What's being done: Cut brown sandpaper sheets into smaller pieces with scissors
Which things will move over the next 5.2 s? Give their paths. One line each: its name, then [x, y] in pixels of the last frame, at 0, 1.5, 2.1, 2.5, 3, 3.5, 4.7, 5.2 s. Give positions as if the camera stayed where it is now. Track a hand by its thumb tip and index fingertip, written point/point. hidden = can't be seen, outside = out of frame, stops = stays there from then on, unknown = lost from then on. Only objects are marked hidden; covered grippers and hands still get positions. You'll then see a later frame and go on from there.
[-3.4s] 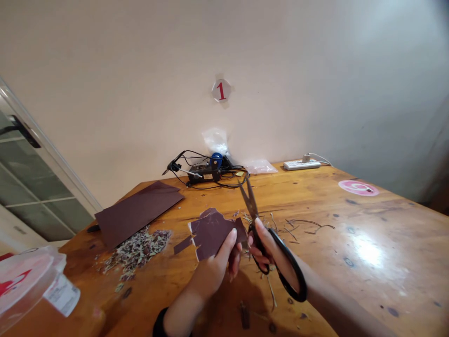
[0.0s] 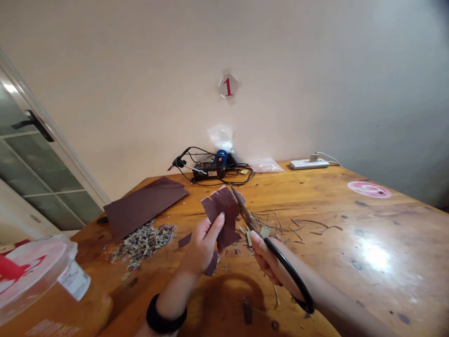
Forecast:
black-handled scissors: hidden [257, 234] [317, 199] [325, 200] [318, 199] [256, 243] [259, 238] [259, 240]
notched brown sandpaper piece: [224, 214] [226, 215] [225, 217] [226, 217] [225, 216] [211, 212] [226, 214] [224, 221]
left hand: [229, 214]/[223, 238] [231, 215]/[226, 236] [229, 216]/[227, 236] [229, 216]/[229, 234] [229, 215]/[226, 237] [217, 209]/[221, 219] [218, 211]/[220, 237] [219, 215]/[219, 247]

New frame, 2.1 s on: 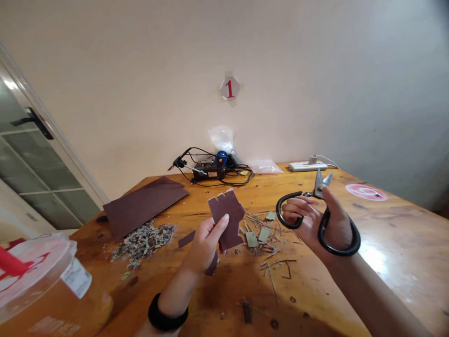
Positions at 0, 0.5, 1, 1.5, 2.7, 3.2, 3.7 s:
black-handled scissors: [318, 200] [326, 201] [319, 200] [258, 243] [260, 238] [261, 240] [271, 225]
notched brown sandpaper piece: [227, 216] [229, 217] [227, 215] [214, 211] [229, 214] [227, 221] [208, 205]
left hand: [232, 215]/[229, 236] [232, 215]/[231, 234] [231, 215]/[228, 236] [220, 209]/[223, 218] [221, 210]/[223, 236] [222, 214]/[221, 246] [204, 204]/[211, 234]
right hand: [320, 184]/[316, 203] [336, 184]/[323, 210] [328, 186]/[303, 209] [246, 242]/[243, 250] [251, 241]/[237, 231] [249, 246]/[236, 235] [259, 224]/[245, 234]

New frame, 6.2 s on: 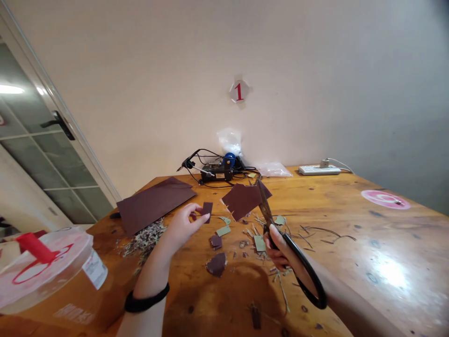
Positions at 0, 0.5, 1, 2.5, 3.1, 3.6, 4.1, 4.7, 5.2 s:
black-handled scissors: hidden [266, 243] [280, 234] [280, 235] [287, 230] [311, 221] [291, 232] [269, 244] [266, 243]
notched brown sandpaper piece: hidden [237, 212] [243, 206] [256, 255] [258, 249] [263, 225] [211, 194] [234, 208] [233, 209]
small rectangular sandpaper strip: [207, 211] [219, 210] [226, 208] [248, 239] [227, 231] [214, 226] hidden hidden hidden
left hand: [208, 217]/[204, 218] [225, 217]/[219, 220] [233, 213]/[227, 217] [247, 246]/[247, 244] [222, 211]/[212, 201] [273, 251]/[270, 262] [215, 205]/[221, 231] [230, 215]/[220, 251] [231, 216]/[220, 243]

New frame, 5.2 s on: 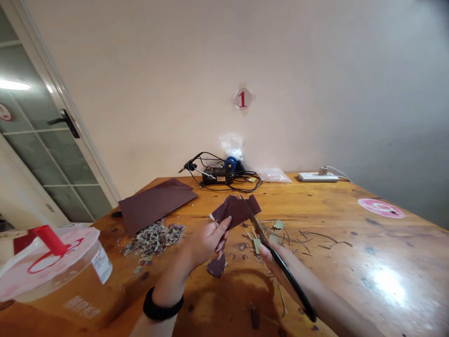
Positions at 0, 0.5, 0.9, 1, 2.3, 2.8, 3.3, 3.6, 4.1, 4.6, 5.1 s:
notched brown sandpaper piece: [236, 211] [235, 210] [239, 215] [239, 215] [239, 217] [240, 218] [240, 218] [239, 218] [241, 221] [238, 221] [242, 227]
left hand: [234, 217]/[222, 243] [234, 217]/[221, 243] [239, 224]/[223, 247] [239, 224]/[224, 247] [241, 225]/[224, 249] [244, 226]/[230, 249] [245, 226]/[230, 249] [244, 226]/[228, 248] [245, 228]/[229, 250] [242, 228]/[225, 249] [245, 235]/[224, 253]
right hand: [253, 245]/[257, 258] [252, 245]/[262, 263] [252, 246]/[264, 263] [252, 245]/[265, 264] [252, 243]/[267, 266] unknown

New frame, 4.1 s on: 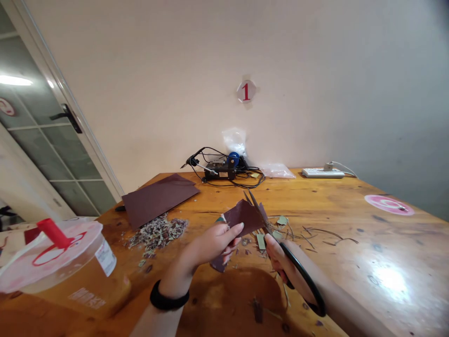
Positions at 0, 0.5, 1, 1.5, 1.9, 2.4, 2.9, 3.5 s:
black-handled scissors: [274, 240] [273, 239] [274, 236] [276, 234] [270, 240] [288, 223] [316, 214] [304, 221]
notched brown sandpaper piece: [244, 216] [242, 216] [246, 222] [223, 199] [210, 192] [221, 197] [234, 204] [254, 227]
left hand: [249, 224]/[232, 245] [245, 223]/[228, 245] [249, 230]/[227, 248] [230, 209]/[215, 232] [217, 194]/[217, 211] [227, 201]/[236, 211] [240, 209]/[244, 231] [258, 235]/[252, 258]

